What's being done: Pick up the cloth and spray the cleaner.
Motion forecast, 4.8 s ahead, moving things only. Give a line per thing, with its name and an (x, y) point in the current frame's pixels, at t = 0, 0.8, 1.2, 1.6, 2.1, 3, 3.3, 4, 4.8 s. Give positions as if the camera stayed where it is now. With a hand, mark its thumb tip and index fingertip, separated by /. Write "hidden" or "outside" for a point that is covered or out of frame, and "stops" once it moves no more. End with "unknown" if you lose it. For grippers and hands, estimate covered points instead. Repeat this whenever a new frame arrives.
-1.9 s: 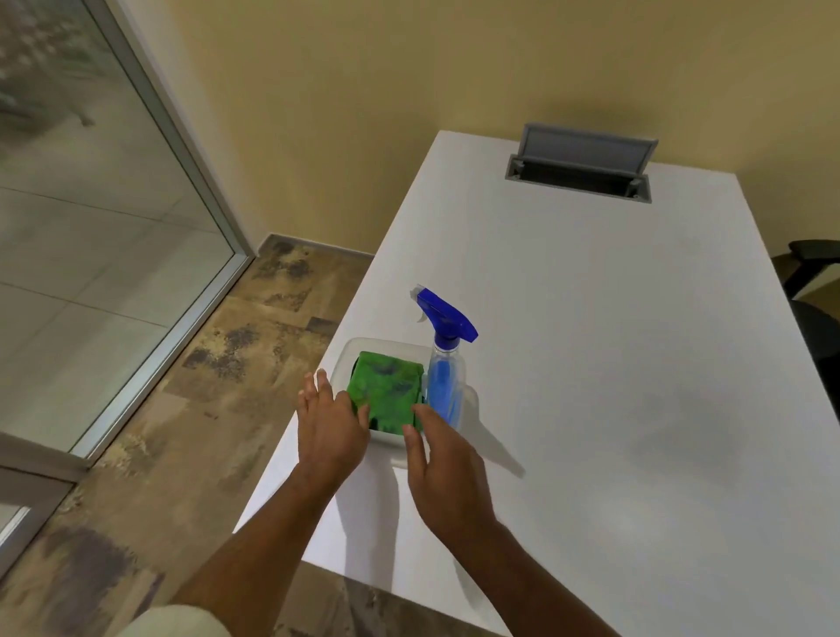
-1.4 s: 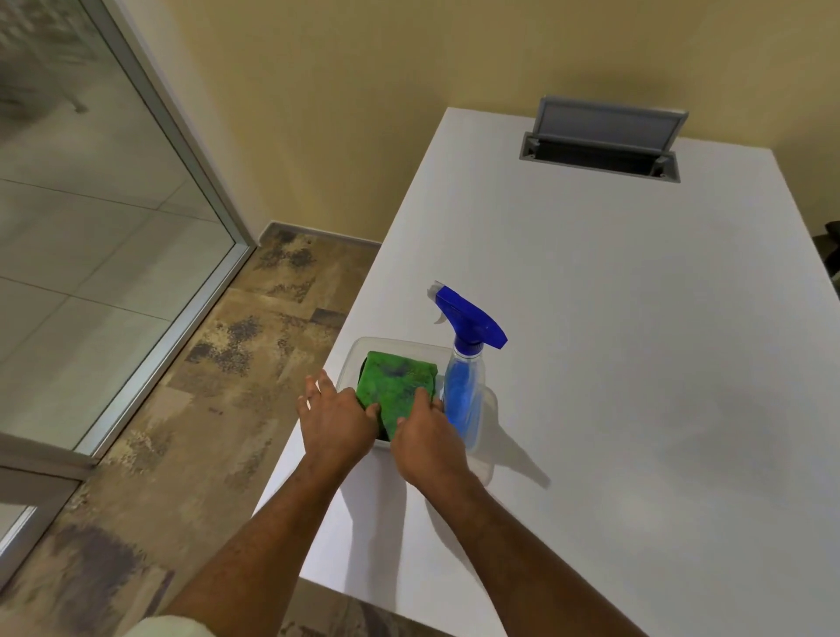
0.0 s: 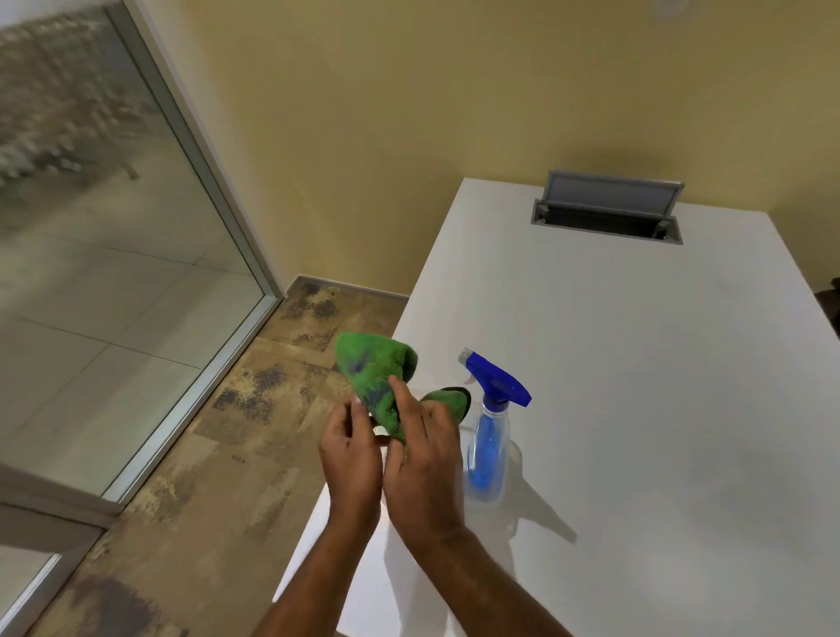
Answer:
green and gray cloth: (386, 381) (307, 372) (304, 397) (325, 449) (339, 451) (358, 411) (345, 387) (290, 340) (216, 302)
blue spray bottle: (490, 436) (490, 436) (490, 436) (490, 436) (490, 436) (474, 432) (463, 424) (380, 380) (369, 400)
left hand: (360, 395)/(376, 394) (313, 374)/(330, 366) (282, 378)/(299, 360) (295, 378)/(328, 372) (324, 378)/(350, 377) (312, 361)/(347, 362) (296, 350)/(332, 348) (239, 304)/(283, 298) (135, 280)/(183, 258)
right hand: (383, 431)/(400, 381) (324, 423)/(323, 387) (313, 405)/(354, 340) (298, 403)/(329, 370) (331, 406)/(335, 381) (441, 387)/(450, 363) (436, 368)/(447, 355) (308, 315)/(321, 318) (295, 342)/(316, 338)

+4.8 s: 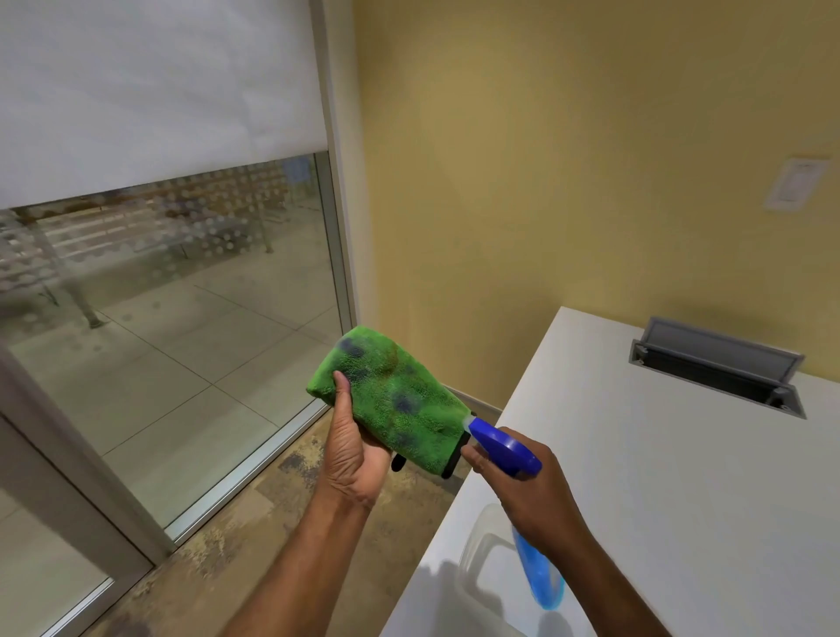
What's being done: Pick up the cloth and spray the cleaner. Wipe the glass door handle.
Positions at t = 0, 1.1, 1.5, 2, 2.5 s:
green and gray cloth: (394, 399) (416, 447) (426, 458) (430, 455) (410, 440)
blue spray bottle: (525, 523) (586, 579) (598, 592) (597, 599) outside
left hand: (344, 370)/(380, 360) (365, 417)/(401, 405) (379, 428)/(411, 418) (383, 423)/(416, 414) (366, 385)/(405, 385)
right hand: (467, 453)/(475, 451) (564, 520)/(569, 503) (576, 537)/(579, 518) (588, 561)/(636, 546) (433, 466)/(468, 426)

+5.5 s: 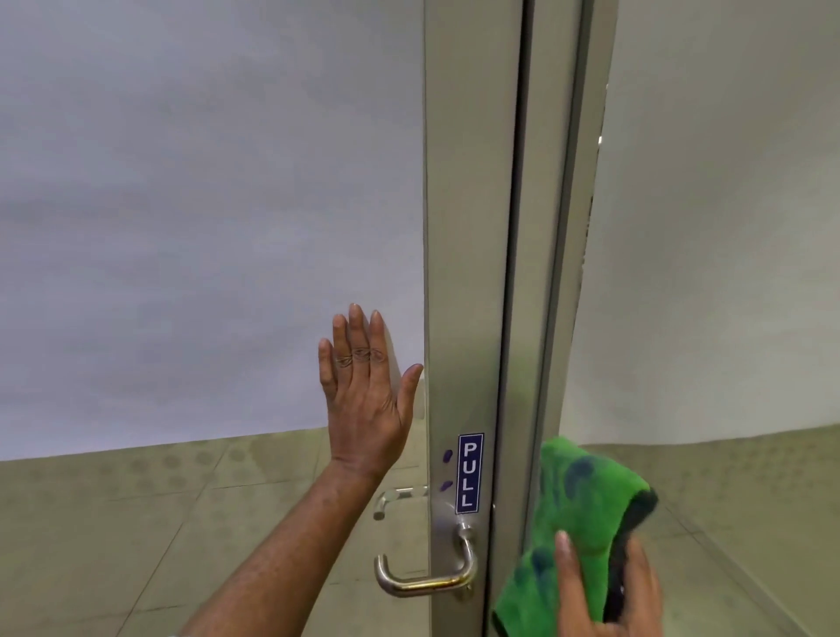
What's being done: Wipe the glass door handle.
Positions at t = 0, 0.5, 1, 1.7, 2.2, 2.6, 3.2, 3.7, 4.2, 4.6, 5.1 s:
green and gray cloth: hidden (492, 452) (477, 491) (473, 543) (470, 549) (433, 558) (437, 572) (430, 585) (440, 587) (432, 581) (429, 583)

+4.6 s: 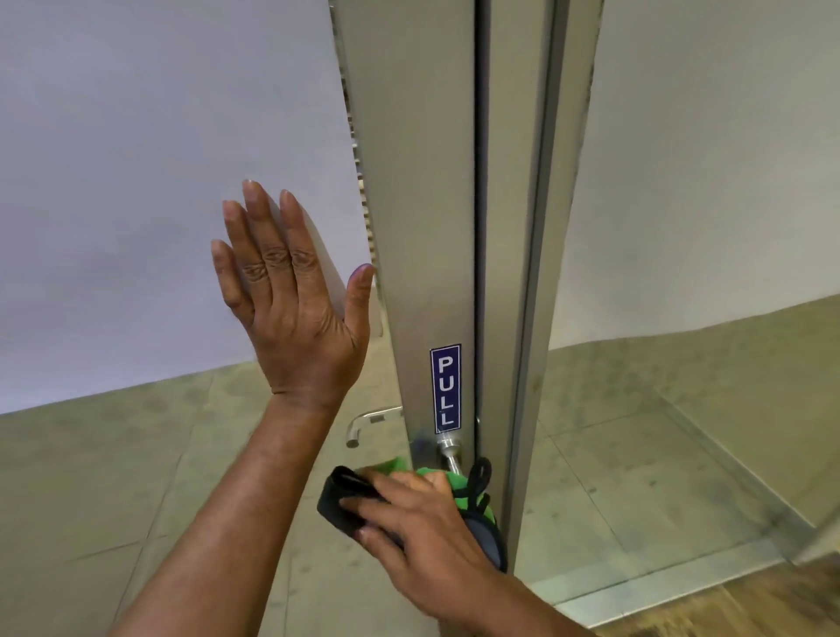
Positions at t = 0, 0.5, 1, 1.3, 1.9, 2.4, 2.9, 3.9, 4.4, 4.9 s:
green and gray cloth: (413, 510) (413, 507) (441, 498) (438, 482) (410, 513) (423, 514) (457, 503) outside outside outside
left hand: (355, 256)/(268, 196) (353, 254)/(265, 196) (353, 254)/(267, 193) (352, 255)/(265, 193) (354, 253)/(264, 193) (355, 255)/(264, 193) (333, 271)/(276, 201) (426, 595)/(460, 589) outside outside
right hand: (353, 531)/(341, 495) (389, 541)/(371, 477) (429, 479)/(434, 427) (423, 484)/(434, 432) (373, 477)/(379, 470) (363, 602)/(356, 526) (458, 535)/(419, 495) (492, 573)/(456, 513) outside unknown

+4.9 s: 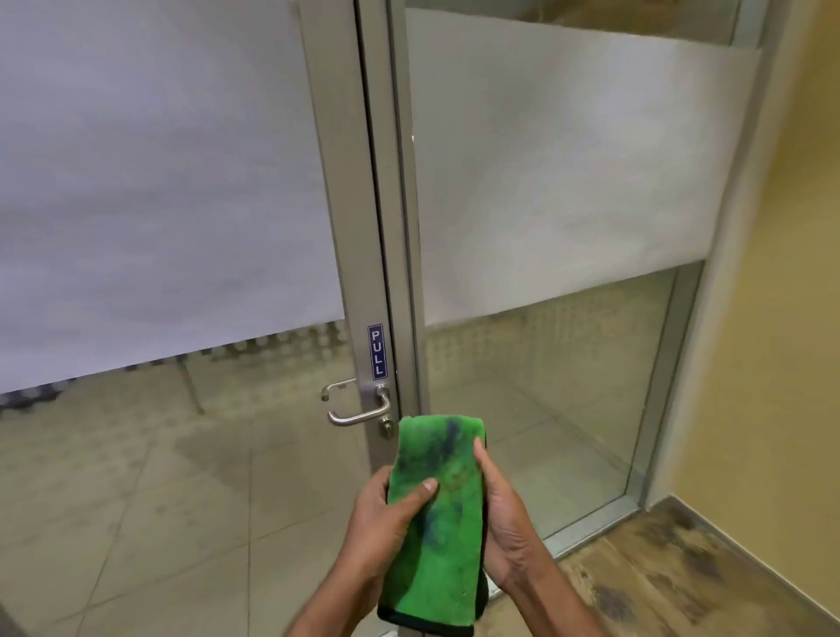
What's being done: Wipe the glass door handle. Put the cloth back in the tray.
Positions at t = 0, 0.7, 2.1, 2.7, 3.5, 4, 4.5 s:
green and gray cloth: (440, 519) outside outside outside outside outside outside
left hand: (437, 486)/(428, 477) outside outside outside outside unknown
right hand: (466, 446)/(425, 458) (698, 605)/(664, 581) outside unknown

